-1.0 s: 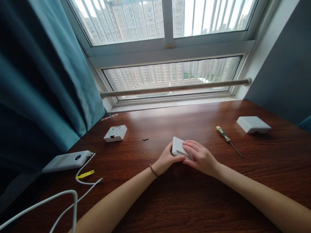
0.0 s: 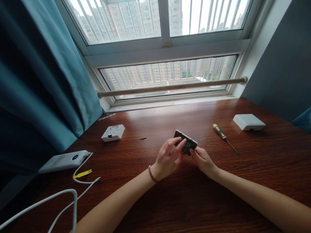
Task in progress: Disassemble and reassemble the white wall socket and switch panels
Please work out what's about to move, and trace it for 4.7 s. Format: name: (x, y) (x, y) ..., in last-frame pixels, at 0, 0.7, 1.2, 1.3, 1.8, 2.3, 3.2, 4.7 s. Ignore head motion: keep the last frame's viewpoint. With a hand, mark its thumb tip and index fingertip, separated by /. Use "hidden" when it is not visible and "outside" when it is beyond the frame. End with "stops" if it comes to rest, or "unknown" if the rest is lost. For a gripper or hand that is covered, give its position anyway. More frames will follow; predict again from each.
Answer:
white square switch panel with dark back: (186, 142) (177, 144) (180, 147) (180, 147) (179, 147) (181, 146) (181, 146) (173, 142)
left hand: (182, 155)/(183, 140) (187, 152)/(179, 144) (189, 154)/(186, 151) (189, 154)/(185, 150) (187, 154)/(181, 147) (188, 153)/(184, 147) (187, 150)/(183, 147) (176, 144)/(178, 144)
right hand: (189, 149)/(181, 145) (188, 153)/(183, 147) (191, 151)/(185, 148) (191, 152)/(185, 149) (190, 151)/(184, 149) (190, 152)/(185, 147) (191, 151)/(184, 144) (213, 131)/(221, 129)

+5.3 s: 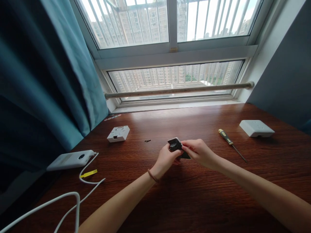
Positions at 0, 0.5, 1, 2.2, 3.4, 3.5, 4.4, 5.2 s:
left hand: (182, 151)/(179, 147) (183, 150)/(179, 145) (185, 152)/(176, 146) (185, 153)/(175, 148) (177, 141)/(184, 148) (178, 142)/(184, 148) stops
right hand: (182, 147)/(178, 151) (187, 146)/(181, 146) (186, 144)/(184, 152) (187, 154)/(180, 152) (184, 154)/(178, 149) (187, 154)/(181, 151) (185, 156)/(180, 152) (186, 157)/(180, 152)

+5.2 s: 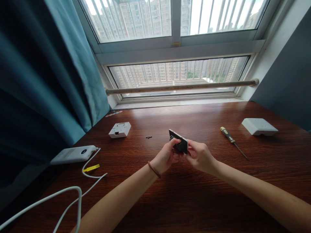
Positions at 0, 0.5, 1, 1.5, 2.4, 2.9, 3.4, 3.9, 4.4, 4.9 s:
white square switch panel with dark back: (179, 142) (179, 142) (181, 143) (178, 142) (179, 143) (182, 144) (175, 142) (182, 150) (184, 154) (187, 153)
left hand: (180, 141)/(183, 148) (183, 144)/(182, 145) (185, 146)/(182, 145) unknown
right hand: (188, 154)/(182, 149) (190, 152)/(182, 146) (192, 155)/(184, 148) (188, 149)/(182, 148) (188, 150)/(183, 148) (191, 152)/(184, 149) (187, 154)/(182, 146) (185, 165)/(180, 141) (188, 166)/(184, 147) (183, 163)/(182, 137)

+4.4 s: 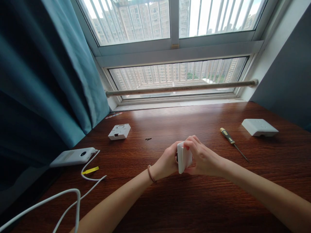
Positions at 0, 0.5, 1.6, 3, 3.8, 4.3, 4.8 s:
left hand: (188, 163)/(188, 147) (181, 161)/(188, 150) (184, 155)/(190, 163) (187, 156)/(188, 155) (185, 157)/(178, 147) (186, 157)/(178, 145) (188, 160)/(184, 141)
right hand: (187, 168)/(183, 149) (182, 165)/(181, 139) (184, 176)/(181, 138) (186, 144)/(184, 157) (190, 159)/(185, 160) (190, 159)/(187, 158) (190, 155)/(187, 155)

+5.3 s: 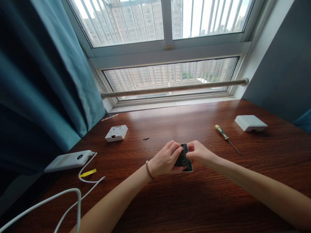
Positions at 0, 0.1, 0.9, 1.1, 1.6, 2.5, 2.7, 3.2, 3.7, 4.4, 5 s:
white square switch panel with dark back: (183, 158) (184, 157) (178, 151) (177, 151) (176, 152) (177, 150) (177, 150) (177, 151) (177, 150) (182, 151) (178, 147)
left hand: (187, 168)/(185, 152) (187, 168)/(186, 151) (183, 153)/(178, 142) (182, 152)/(177, 143) (177, 146)/(174, 145) (178, 146)/(173, 143) (180, 149)/(173, 143) (180, 150)/(173, 143) (181, 150)/(172, 142) (184, 151)/(176, 142) (181, 150)/(175, 139)
right hand: (188, 157)/(186, 158) (188, 156)/(187, 157) (186, 152)/(179, 153) (184, 155)/(177, 153) (189, 150)/(182, 144) (180, 157)/(175, 151) (178, 160)/(173, 155) (180, 159)/(176, 157) (179, 161)/(178, 159) (184, 159)/(185, 159) (184, 151)/(178, 149)

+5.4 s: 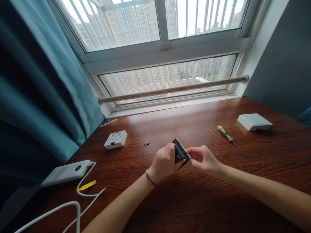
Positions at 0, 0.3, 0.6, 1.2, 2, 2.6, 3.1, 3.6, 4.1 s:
white square switch panel with dark back: (180, 154) (182, 156) (182, 156) (182, 166) (179, 176) (180, 178) (176, 158) (177, 158) (179, 160)
yellow and green screwdriver: (231, 140) (231, 140) (231, 140) (231, 140) (231, 140) (231, 140) (223, 141) (214, 141) (202, 160)
left hand: (184, 160)/(177, 147) (186, 161)/(179, 148) (187, 162)/(180, 147) (171, 149)/(185, 158) (186, 161)/(184, 167) (186, 163)/(188, 168) (177, 157)/(175, 154) (179, 159)/(175, 156) (181, 161)/(177, 159)
right hand: (187, 162)/(181, 159) (188, 162)/(184, 161) (188, 162)/(182, 159) (184, 169)/(188, 150) (182, 177)/(185, 170) (182, 178)/(188, 172) (209, 132)/(214, 128) (216, 131)/(218, 133) (204, 156)/(207, 160)

